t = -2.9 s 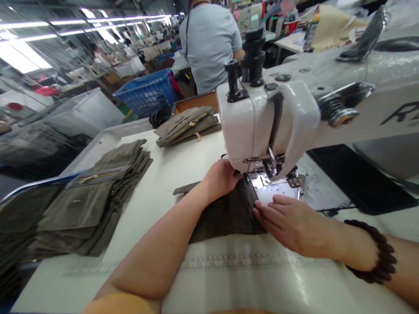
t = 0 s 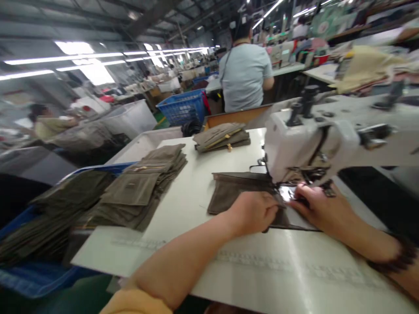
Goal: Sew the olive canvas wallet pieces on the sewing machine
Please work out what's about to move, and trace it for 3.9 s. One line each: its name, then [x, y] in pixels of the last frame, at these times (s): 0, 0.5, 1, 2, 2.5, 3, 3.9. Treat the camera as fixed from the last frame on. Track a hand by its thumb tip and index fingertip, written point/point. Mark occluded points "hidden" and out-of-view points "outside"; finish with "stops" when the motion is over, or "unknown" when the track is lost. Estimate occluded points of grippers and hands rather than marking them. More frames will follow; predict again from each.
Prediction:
left hand: [278, 206]/[281, 206] [263, 189]/[266, 199] [283, 217]/[289, 217] [291, 225]/[285, 227] [287, 221]/[290, 226] [285, 214]/[288, 217] [289, 216]/[289, 219]
right hand: [295, 201]/[303, 196] [295, 222]/[287, 215] [295, 228]/[298, 235] [299, 235]/[305, 240] [298, 227]/[296, 229] [294, 219]/[294, 223] [294, 228]/[297, 228]

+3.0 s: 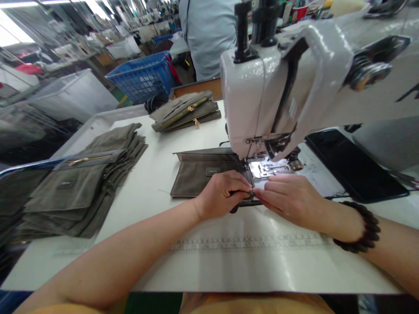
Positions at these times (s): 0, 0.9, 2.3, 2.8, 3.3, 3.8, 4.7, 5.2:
olive canvas wallet piece with zipper: [209, 174] [211, 173] [210, 157] [209, 154] [208, 155] [221, 221] [227, 229] [235, 240]
left hand: [251, 192]/[254, 195] [255, 194]/[255, 196] [242, 179]/[246, 176] [242, 171]/[245, 171] [237, 167]/[241, 169] [229, 195]/[237, 180] [220, 253]/[231, 249] [247, 293]/[261, 287]
right hand: [260, 197]/[260, 200] [259, 205]/[264, 203] [255, 200]/[251, 182] [256, 200]/[251, 183] [256, 200]/[251, 183] [257, 201]/[251, 184] [271, 287]/[261, 265] [286, 293]/[285, 286]

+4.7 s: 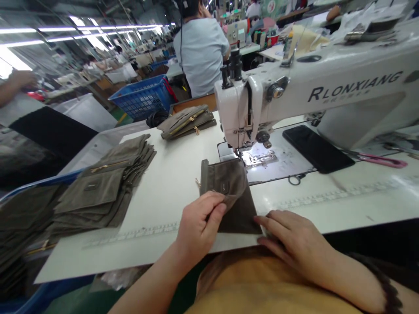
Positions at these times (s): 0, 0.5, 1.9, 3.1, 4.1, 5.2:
olive canvas wallet piece with zipper: [227, 196] [233, 199] [231, 202] [230, 192] [227, 179] [226, 176]
left hand: [223, 204]/[231, 204] [243, 225]/[252, 221] [255, 239]/[256, 236] [251, 230]/[257, 223] [205, 169]/[203, 160] [235, 190]/[243, 183]
right hand: [263, 235]/[255, 222] [269, 227]/[270, 226] [269, 234]/[259, 231] [267, 224]/[270, 240] [260, 203]/[259, 214] [261, 210]/[257, 215]

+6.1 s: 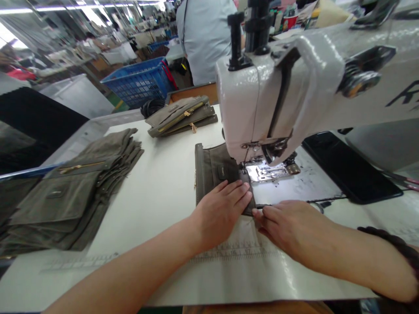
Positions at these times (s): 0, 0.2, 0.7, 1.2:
olive canvas wallet piece with zipper: [224, 181] [223, 174] [218, 162] [214, 155]
left hand: [240, 208]/[251, 196] [244, 207]/[249, 199] [240, 192]/[246, 184] [238, 180]/[241, 176]
right hand: [262, 219]/[257, 223] [263, 217]/[257, 218] [252, 204]/[248, 186] [253, 205]/[249, 189]

